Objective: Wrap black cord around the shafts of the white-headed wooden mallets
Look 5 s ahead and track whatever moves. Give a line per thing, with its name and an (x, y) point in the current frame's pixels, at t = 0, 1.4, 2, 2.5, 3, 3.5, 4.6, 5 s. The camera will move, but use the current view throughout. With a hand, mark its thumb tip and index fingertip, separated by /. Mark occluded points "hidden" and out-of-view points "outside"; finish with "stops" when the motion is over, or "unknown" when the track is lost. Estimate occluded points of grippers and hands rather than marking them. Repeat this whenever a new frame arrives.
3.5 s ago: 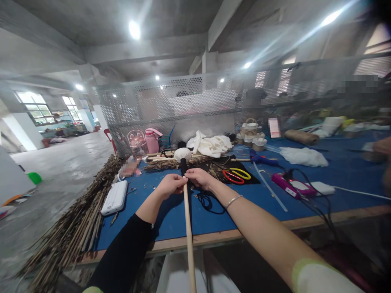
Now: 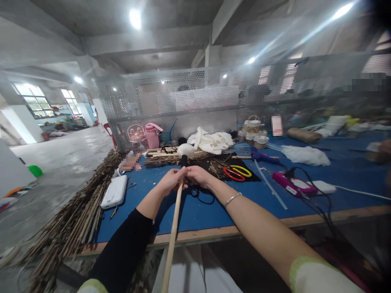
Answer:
wooden stick with black-wrapped tip: (175, 225) (155, 212) (151, 211) (153, 214) (152, 216) (152, 213) (149, 206) (159, 203)
black cord: (198, 195) (233, 232) (236, 208) (237, 202) (238, 193) (233, 193) (238, 221) (237, 215)
left hand: (187, 169)/(186, 175) (167, 158)/(166, 165) (171, 167)/(167, 174) (171, 168)/(167, 175) (172, 169)/(168, 176) (169, 168)/(164, 175) (167, 160)/(159, 167) (176, 155)/(167, 161)
right hand: (181, 174)/(185, 177) (272, 214)/(258, 191) (212, 171)/(216, 173) (213, 175)/(217, 176) (216, 125)/(220, 132) (248, 65)/(245, 77) (254, 183)/(259, 185) (204, 163)/(206, 165)

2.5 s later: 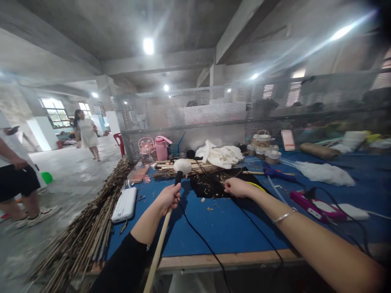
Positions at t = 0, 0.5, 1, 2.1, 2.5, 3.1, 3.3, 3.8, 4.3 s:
wooden stick with black-wrapped tip: (164, 231) (163, 234) (163, 230) (162, 223) (172, 220) (170, 208) (171, 211) (173, 224) (176, 237)
black cord: (254, 224) (256, 214) (251, 214) (259, 247) (254, 239) (253, 226) (253, 225) (240, 239) (278, 225)
left hand: (183, 183)/(178, 189) (184, 183)/(179, 190) (180, 182)/(175, 189) (180, 174)/(171, 181) (188, 169)/(179, 175) (183, 170)/(176, 177) (188, 173)/(181, 179) (196, 176)/(190, 179) (187, 173)/(187, 181)
right hand: (225, 191)/(229, 192) (228, 141)/(233, 148) (260, 90)/(258, 100) (272, 204)/(277, 206) (215, 178)/(217, 180) (218, 145)/(220, 144) (212, 155)/(215, 151) (213, 197)/(211, 200) (244, 177)/(243, 177)

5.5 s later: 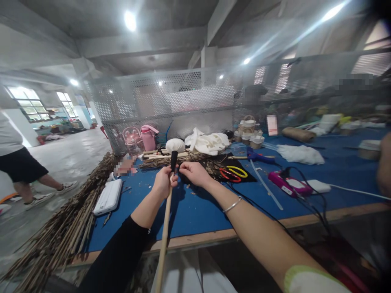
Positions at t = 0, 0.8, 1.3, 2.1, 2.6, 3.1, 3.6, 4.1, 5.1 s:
wooden stick with black-wrapped tip: (166, 221) (165, 215) (163, 219) (165, 218) (171, 216) (172, 216) (181, 216) (182, 219) (177, 217)
black cord: (235, 192) (234, 189) (237, 193) (238, 194) (247, 200) (251, 201) stops
left hand: (173, 169)/(177, 165) (175, 165)/(171, 168) (180, 168)/(176, 170) (178, 169)/(180, 169) (186, 171)/(181, 170) (183, 169)/(183, 172) (176, 160)/(177, 166) (189, 175)/(184, 181) (188, 173)/(182, 175)
right hand: (180, 170)/(183, 174) (181, 169)/(181, 172) (176, 167)/(178, 172) (179, 169)/(177, 167) (181, 167)/(181, 168) (181, 167)/(180, 170) (181, 171)/(187, 173) (180, 171)/(184, 175) (181, 169)/(184, 171)

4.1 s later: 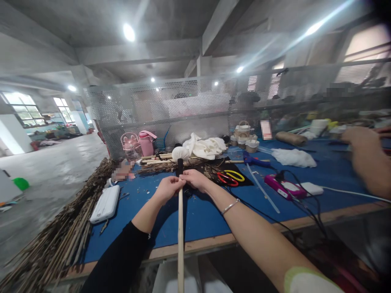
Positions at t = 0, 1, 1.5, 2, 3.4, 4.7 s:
wooden stick with black-wrapped tip: (181, 225) (176, 223) (175, 222) (171, 223) (175, 223) (177, 219)
left hand: (187, 180)/(183, 186) (186, 178)/(181, 180) (183, 173)/(181, 179) (185, 179)/(179, 175) (183, 174)/(181, 176) (182, 180)/(178, 178)

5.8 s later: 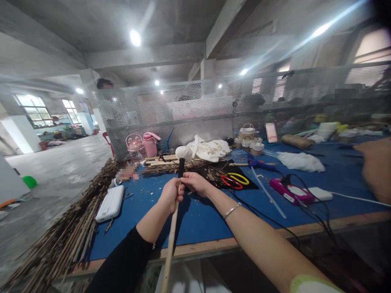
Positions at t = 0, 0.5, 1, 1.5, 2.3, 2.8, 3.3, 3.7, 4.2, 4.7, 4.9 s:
wooden stick with black-wrapped tip: (173, 225) (175, 224) (178, 225) (178, 225) (180, 222) (180, 218) (183, 217) (183, 220) (182, 220) (185, 216) (185, 217)
left hand: (181, 180)/(181, 183) (182, 176)/(183, 180) (186, 176)/(183, 180) (185, 175)/(184, 181) (186, 173)/(185, 177) (191, 181)/(184, 178) (191, 180)/(182, 174) (190, 179)/(186, 174) (190, 180)/(186, 181) (188, 179)/(181, 181) (190, 183)/(180, 186)
right hand: (180, 179)/(180, 182) (183, 176)/(183, 177) (182, 177)/(183, 179) (183, 175)/(185, 177) (184, 178)/(188, 180) (183, 179)/(187, 181) (183, 176)/(187, 179) (184, 176)/(186, 178) (182, 176)/(187, 179) (180, 178)/(186, 181) (180, 180)/(185, 183)

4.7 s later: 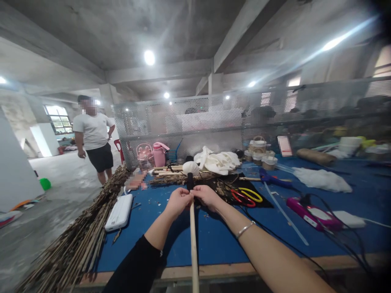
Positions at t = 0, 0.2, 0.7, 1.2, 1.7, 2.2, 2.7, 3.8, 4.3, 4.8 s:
wooden stick with black-wrapped tip: (193, 232) (193, 233) (186, 240) (180, 241) (180, 240) (180, 235) (178, 240) (184, 245) (187, 245) (180, 244)

